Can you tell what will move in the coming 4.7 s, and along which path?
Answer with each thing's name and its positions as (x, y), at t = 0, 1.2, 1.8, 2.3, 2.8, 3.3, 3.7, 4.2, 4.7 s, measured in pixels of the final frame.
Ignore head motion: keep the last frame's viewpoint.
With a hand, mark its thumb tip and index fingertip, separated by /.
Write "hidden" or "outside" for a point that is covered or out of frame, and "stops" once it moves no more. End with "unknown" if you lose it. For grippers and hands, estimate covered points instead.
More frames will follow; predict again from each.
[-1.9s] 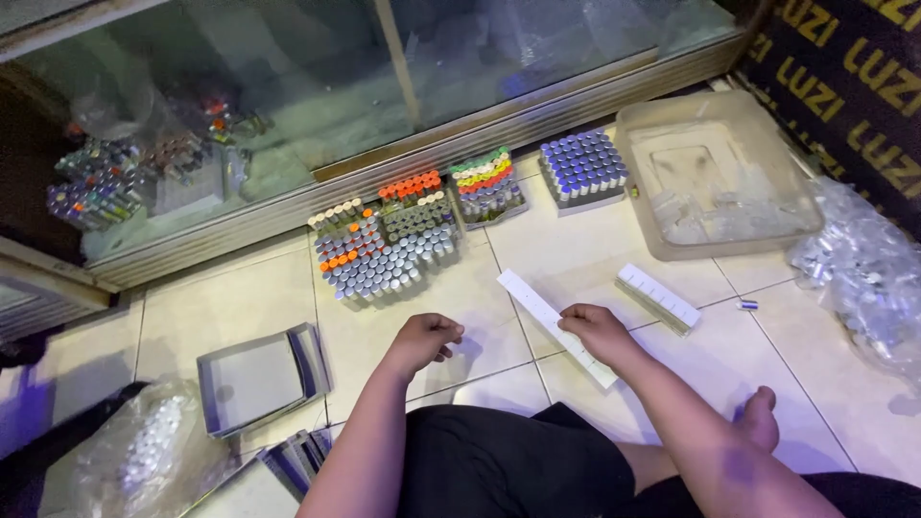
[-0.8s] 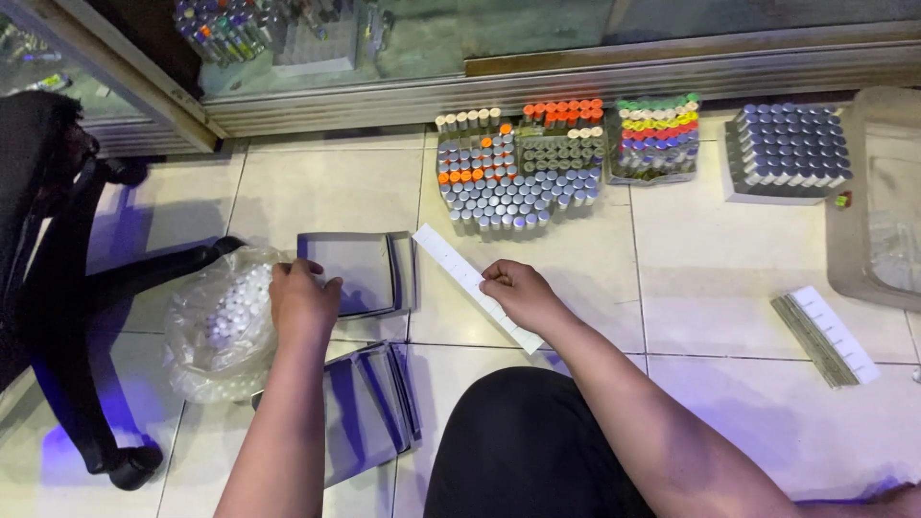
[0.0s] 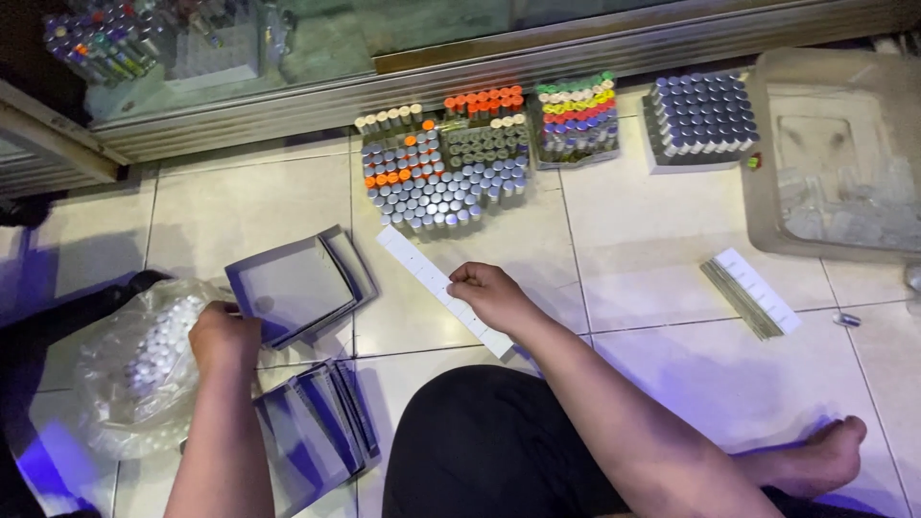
white collapsible cardboard divider grid: (445, 291) (734, 320) (672, 333) (658, 338) (648, 313) (647, 318) (680, 322) (654, 311) (637, 316)
gray cardboard box tray: (291, 289) (681, 300) (643, 327) (674, 334) (674, 334) (674, 334) (674, 334) (674, 334) (655, 330)
nested gray cardboard trays: (305, 286) (330, 292) stops
left hand: (245, 326)/(240, 314) (597, 301)/(594, 284) (583, 321)/(570, 300) (672, 316)/(650, 329) (652, 305)/(649, 305) (662, 313)/(646, 309) (659, 325)/(667, 316) (600, 279)/(599, 259) (588, 297)/(592, 271)
right hand: (455, 288)/(450, 287) (743, 319)/(732, 313) (680, 330)/(674, 328) (662, 332)/(655, 324) (622, 440)/(594, 437) (750, 309)/(734, 280) (693, 329)/(684, 318) (699, 356)/(692, 340) (677, 363)/(671, 346)

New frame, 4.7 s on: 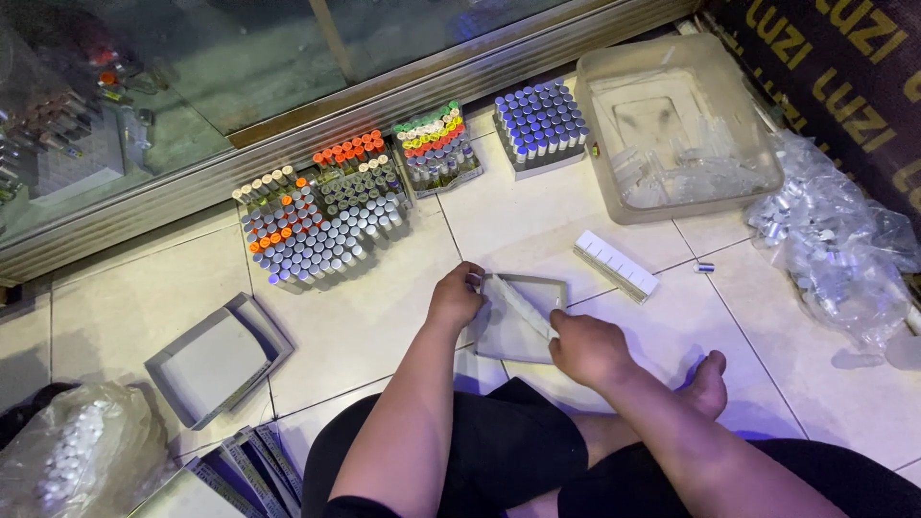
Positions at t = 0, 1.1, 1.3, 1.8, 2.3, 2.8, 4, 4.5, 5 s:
white collapsible cardboard divider grid: (524, 308) (521, 308) (524, 309) (531, 310) (541, 316) (529, 313) stops
left hand: (483, 301)/(483, 276) (497, 286)/(487, 270) (503, 285)/(489, 274) (503, 285)/(486, 278) (502, 287)/(486, 278) (501, 288)/(489, 279) (506, 303)/(489, 279) stops
right hand: (556, 342)/(554, 328) (548, 342)/(551, 330) (547, 341)/(553, 329) (553, 337)/(561, 316) (575, 354)/(593, 347) (566, 336)/(571, 327) (574, 344)/(582, 315) (568, 337)/(585, 331) (569, 346)/(589, 345)

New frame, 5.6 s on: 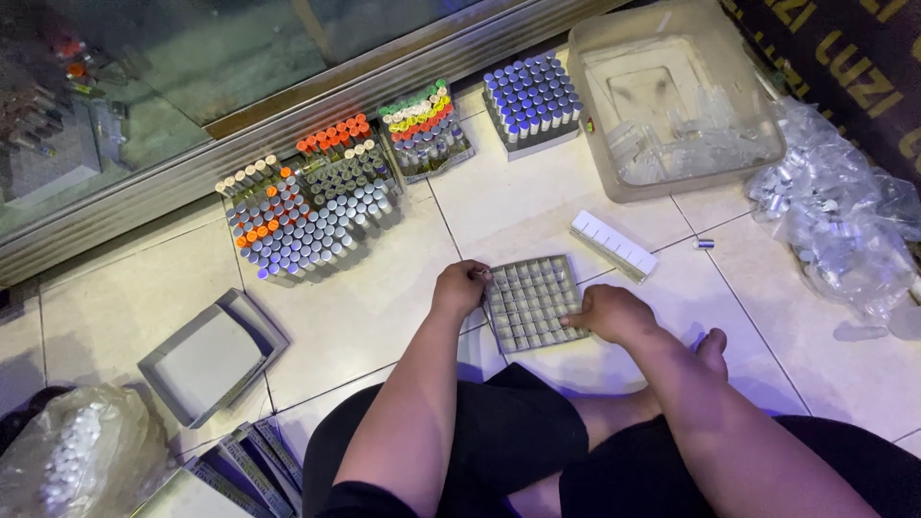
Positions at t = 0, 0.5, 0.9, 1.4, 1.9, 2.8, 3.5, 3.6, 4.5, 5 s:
white collapsible cardboard divider grid: (535, 304) (539, 307) (537, 313) (534, 317) (534, 315) (502, 250) (481, 191) (481, 191) (452, 202) (458, 208)
gray cardboard box tray: (535, 305) (539, 309) (537, 314) (534, 318) (534, 317) (503, 253) (481, 194) (481, 194) (453, 204) (457, 211)
left hand: (490, 277)/(490, 271) (489, 285)/(489, 281) (486, 289)/(490, 284) (486, 302)/(483, 290) (489, 297)/(493, 288) (455, 284)/(440, 277) (471, 266)/(455, 259) (472, 261)/(456, 252) (450, 257)/(423, 246) (455, 275)/(422, 268)
right hand: (563, 321)/(590, 320) (560, 297)/(562, 266) (561, 295)/(564, 277) (560, 290)/(557, 281) (560, 293)/(561, 279) (542, 271)/(561, 267) (510, 246)/(518, 229) (516, 237)/(532, 219) (488, 242)/(504, 220) (627, 237)/(630, 225)

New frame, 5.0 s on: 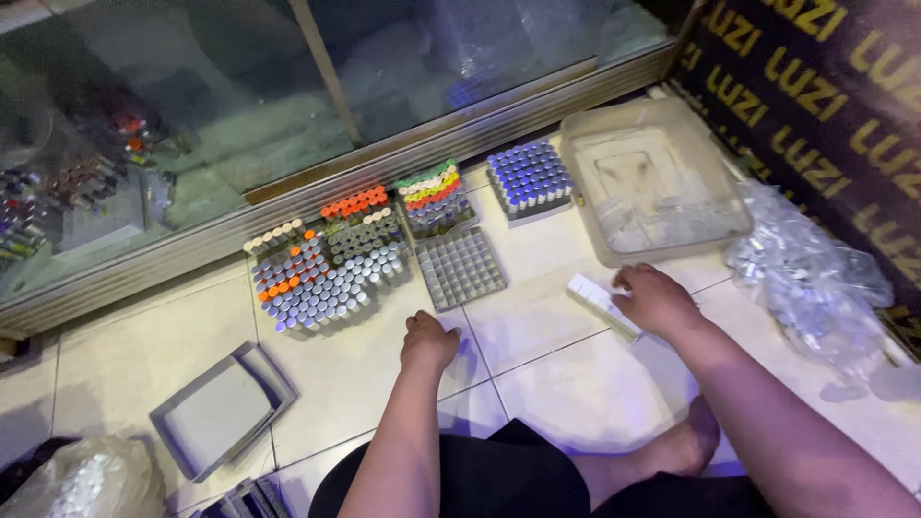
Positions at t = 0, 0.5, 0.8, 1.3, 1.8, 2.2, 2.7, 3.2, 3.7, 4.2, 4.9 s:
white slotted cardboard strip: hidden hidden hidden hidden hidden hidden hidden hidden hidden (613, 295) (594, 301)
white slotted cardboard strip: hidden hidden hidden hidden hidden hidden hidden hidden hidden (618, 288) (595, 290)
left hand: (459, 331)/(427, 324) (482, 334)/(458, 327) (495, 342)/(476, 339) (496, 343)/(481, 342) (495, 342)/(482, 344) (495, 342)/(482, 344) (497, 343)/(484, 344) (498, 344)/(484, 345) (496, 343)/(483, 344) (493, 342)/(481, 344) (513, 335)/(505, 340)
right hand: (617, 298)/(620, 287) (621, 327)/(628, 301) (625, 325)/(632, 306) (626, 325)/(631, 308) (627, 318)/(635, 304) (627, 322)/(632, 307) (624, 323)/(631, 308) (625, 324)/(632, 308) (628, 318)/(636, 303) (632, 308)/(641, 294) (608, 318)/(616, 306)

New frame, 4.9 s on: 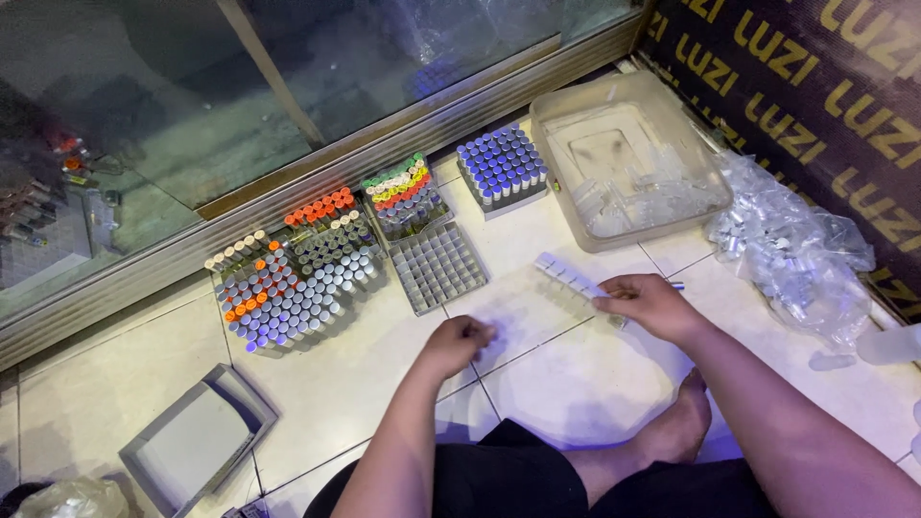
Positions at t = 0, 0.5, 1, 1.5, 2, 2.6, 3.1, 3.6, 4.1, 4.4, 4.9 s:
white slotted cardboard strip: (576, 289) (511, 331) (505, 345) (462, 330) (472, 320) (474, 334) (479, 332) (477, 336) (490, 334) (502, 332) (503, 330)
white slotted cardboard strip: (576, 278) (532, 306) (549, 315) (553, 341) (544, 343) (544, 343) (546, 340) (548, 345) (546, 314) stops
left hand: (495, 332)/(488, 336) (513, 321)/(510, 333) (507, 350)/(487, 336) (465, 331)/(463, 323) (458, 324)/(482, 309) (488, 325)/(484, 322) (488, 320)/(485, 335) (490, 324)/(484, 339) (497, 323)/(497, 339) (512, 316)/(517, 335) (507, 310)/(516, 324)
right hand: (591, 306)/(598, 292) (556, 329)/(553, 317) (567, 338)/(572, 319) (564, 362)/(572, 345) (555, 370)/(570, 348) (556, 367)/(566, 346) (558, 356)/(569, 343) (564, 353)/(570, 348) (555, 325)/(554, 313) (549, 316)/(547, 300) (548, 316)/(544, 303)

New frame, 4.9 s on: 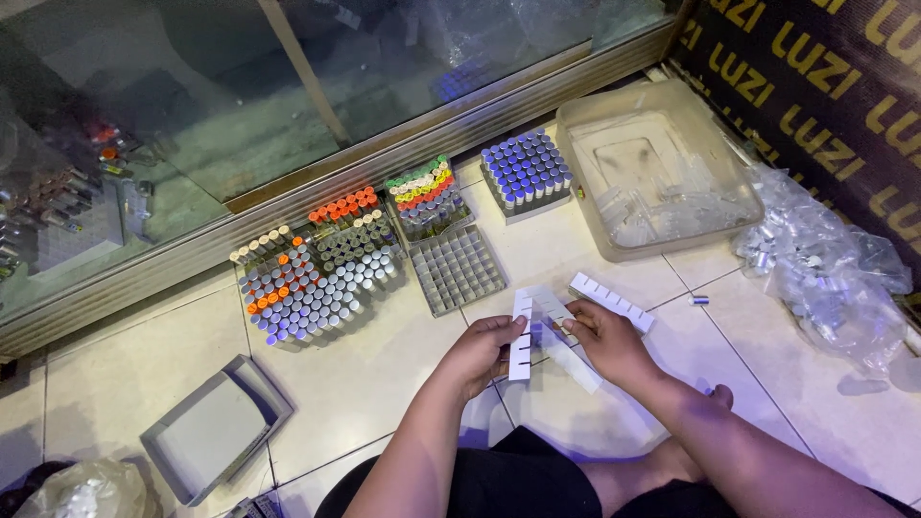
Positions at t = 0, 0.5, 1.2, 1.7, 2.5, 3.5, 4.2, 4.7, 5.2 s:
white slotted cardboard strip: (521, 335) (522, 335) (528, 338) (526, 336) (529, 337) (533, 339) (551, 347) (564, 340) (570, 334)
left hand: (526, 315)/(534, 330) (528, 318)/(536, 332) (535, 319)/(542, 335) (531, 317)/(539, 332) (534, 319)/(541, 335) (538, 322)/(545, 338) (560, 334)/(556, 351) (531, 345)/(528, 344) (298, 388)/(271, 389)
right hand: (567, 323)/(563, 310) (568, 321)/(566, 308) (566, 320)/(565, 308) (561, 320)/(557, 308) (562, 318)/(562, 306) (558, 331)/(552, 306) (558, 313)/(561, 308) (566, 308)/(573, 302) (568, 304)/(574, 296)

